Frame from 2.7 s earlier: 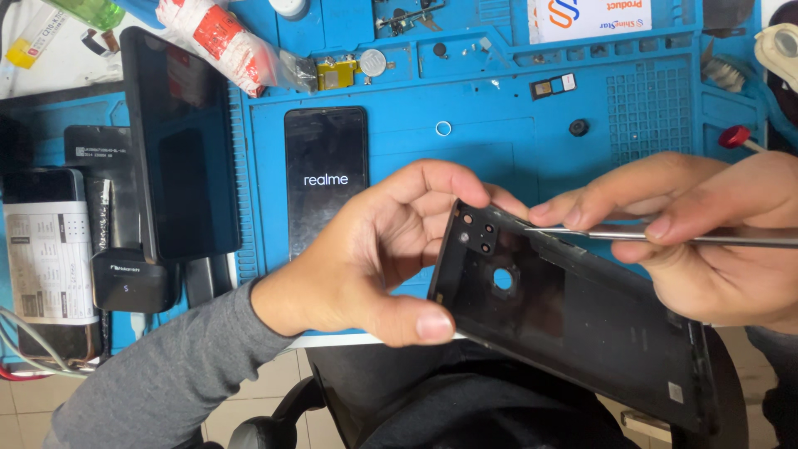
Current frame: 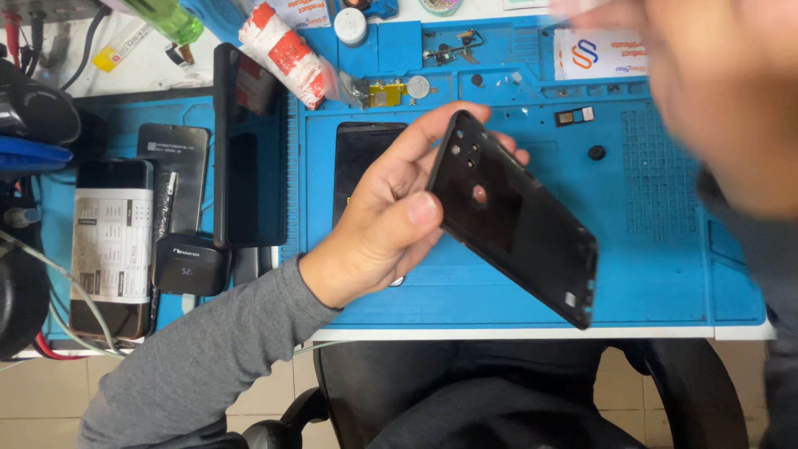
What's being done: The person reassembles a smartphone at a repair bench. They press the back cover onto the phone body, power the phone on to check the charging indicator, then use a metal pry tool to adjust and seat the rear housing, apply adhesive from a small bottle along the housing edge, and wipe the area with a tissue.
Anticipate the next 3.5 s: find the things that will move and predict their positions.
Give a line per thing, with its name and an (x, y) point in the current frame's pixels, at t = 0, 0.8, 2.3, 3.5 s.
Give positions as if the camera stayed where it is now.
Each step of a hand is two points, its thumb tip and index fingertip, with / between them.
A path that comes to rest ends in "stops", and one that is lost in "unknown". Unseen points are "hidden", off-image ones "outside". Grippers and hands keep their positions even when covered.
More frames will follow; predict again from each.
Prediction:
black phone back cover: (514, 218) (544, 274) (543, 270) (539, 275)
left hand: (426, 203)/(478, 126) (416, 253)/(498, 156) (423, 259)/(495, 158) (405, 227)/(500, 149)
right hand: (673, 25)/(654, 17) (610, 209)/(597, 212) (602, 207)/(595, 216) (604, 210)/(603, 210)

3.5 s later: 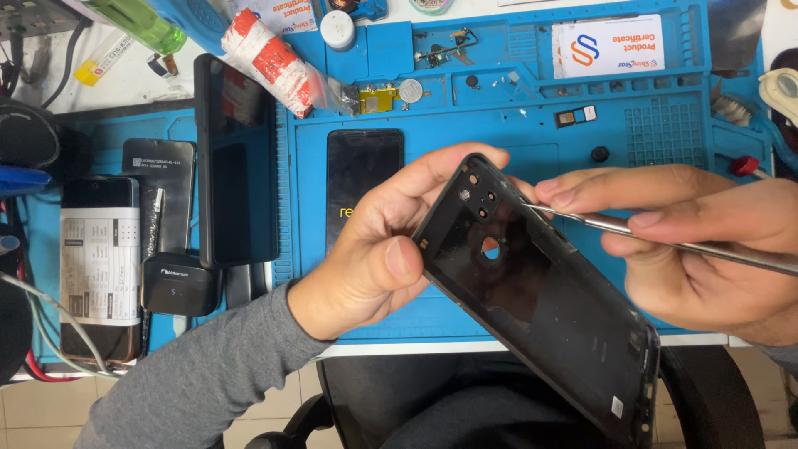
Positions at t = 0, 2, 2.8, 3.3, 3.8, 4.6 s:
black phone back cover: (541, 297) (553, 245) (552, 245) (554, 244) (561, 255) (562, 276)
metal tweezers: (667, 238) hidden hidden hidden hidden (660, 163)
left hand: (393, 253)/(497, 157) (496, 293)/(509, 172) (498, 289)/(510, 172) (498, 287)/(509, 171) (476, 282)/(495, 165) (405, 284)/(471, 142)

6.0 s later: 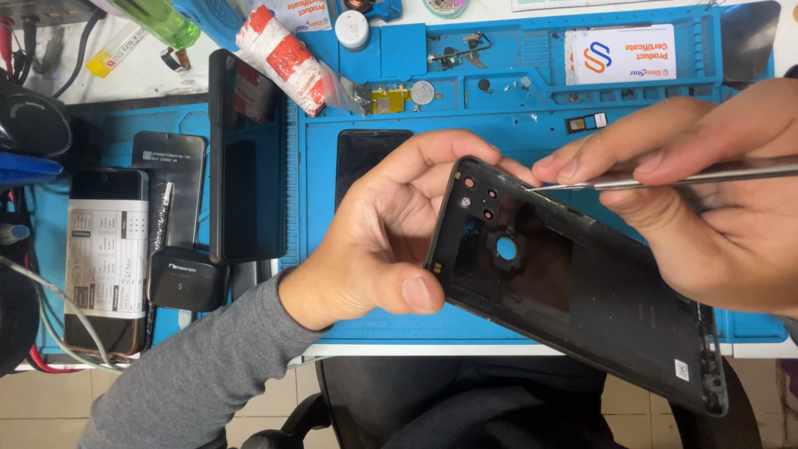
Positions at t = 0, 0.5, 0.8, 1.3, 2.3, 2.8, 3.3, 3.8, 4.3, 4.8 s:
black phone back cover: (576, 284) (576, 284) (576, 286) (576, 285) (564, 306) (564, 303) (566, 301) (567, 301) (566, 300) (570, 292)
metal tweezers: (673, 178) (674, 179) (675, 182) (673, 182) (686, 194) (680, 194) (678, 194) (682, 186) stops
left hand: (425, 293)/(487, 152) (427, 294)/(490, 153) (426, 294)/(489, 154) (428, 296)/(486, 152) (406, 284)/(491, 158) (411, 272)/(492, 154) (411, 274)/(492, 153) (414, 275)/(491, 152) (414, 274)/(490, 152) (425, 275)/(489, 154)
right hand: (618, 180)/(628, 165) (615, 180)/(636, 161) (614, 183)/(631, 162) (615, 182)/(627, 166) (628, 190)/(642, 161) (615, 197)/(633, 168) (611, 197)/(632, 166) (621, 191)/(637, 161) (616, 194)/(632, 162) (605, 194)/(627, 164)

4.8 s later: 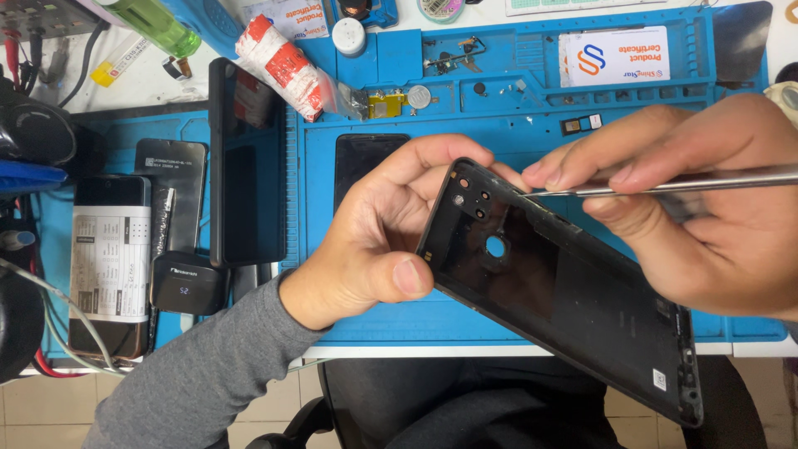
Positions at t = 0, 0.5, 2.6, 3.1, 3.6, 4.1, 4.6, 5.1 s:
black phone back cover: (562, 291) (560, 225) (512, 247) (508, 250) (445, 328) (381, 347) (370, 349) (369, 349)
metal tweezers: (670, 186) (699, 154) (570, 233) (569, 236) (506, 304) (429, 328) (422, 337) (422, 338)
small silver UV lamp: hidden hidden hidden hidden outside (303, 351) (304, 337) (306, 334)
left hand: (419, 275)/(483, 156) (486, 269)/(472, 144) unknown
right hand: (597, 194)/(616, 164) (617, 269)/(633, 158) (541, 300)/(542, 232) (540, 303)/(539, 234) (492, 378)/(481, 306) (418, 396)/(408, 332) (407, 400)/(402, 340) (405, 399)/(401, 341)

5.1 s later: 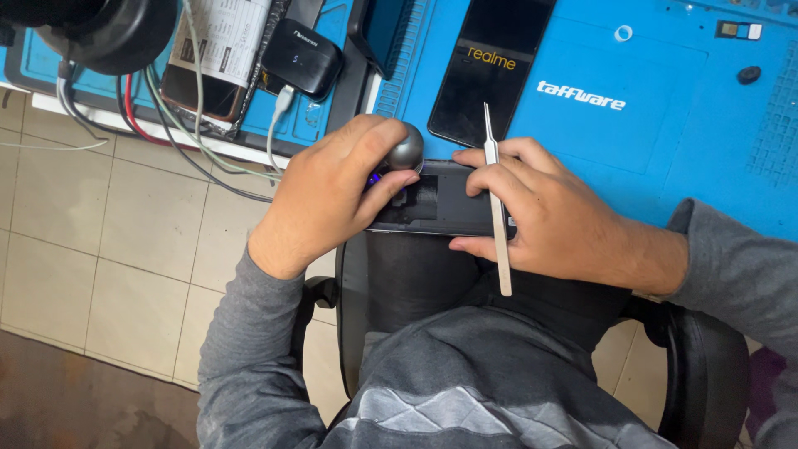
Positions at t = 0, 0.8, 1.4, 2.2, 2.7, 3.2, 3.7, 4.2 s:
small silver UV lamp: (398, 150) (398, 147) (390, 135) (392, 138) stops
left hand: (413, 180)/(402, 131) (413, 178)/(402, 130) (395, 162)/(387, 115) (397, 164)/(385, 121) (397, 166)/(386, 122) (398, 169)/(384, 125) (395, 170)/(385, 130) (395, 164)/(381, 120)

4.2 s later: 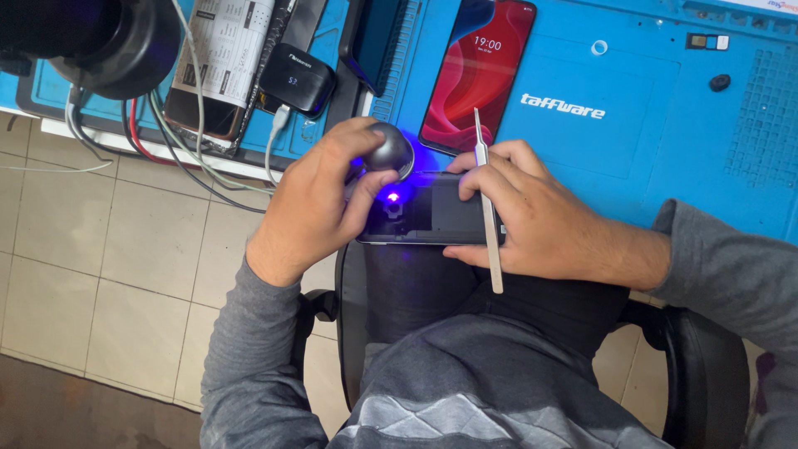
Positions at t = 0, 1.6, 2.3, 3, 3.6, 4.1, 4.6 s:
black phone back cover: (431, 208) (642, 140) hidden hidden hidden hidden hidden
metal tweezers: (487, 202) (766, 129) (675, 179) (677, 184) stops
small silver UV lamp: (388, 152) (422, 102) stops
left hand: (388, 175)/(372, 134) outside outside outside outside stops
right hand: (455, 262)/(466, 198) (711, 185)/(677, 169) (656, 221)/(641, 211) (655, 229)/(647, 225) (652, 232)/(645, 230) stops

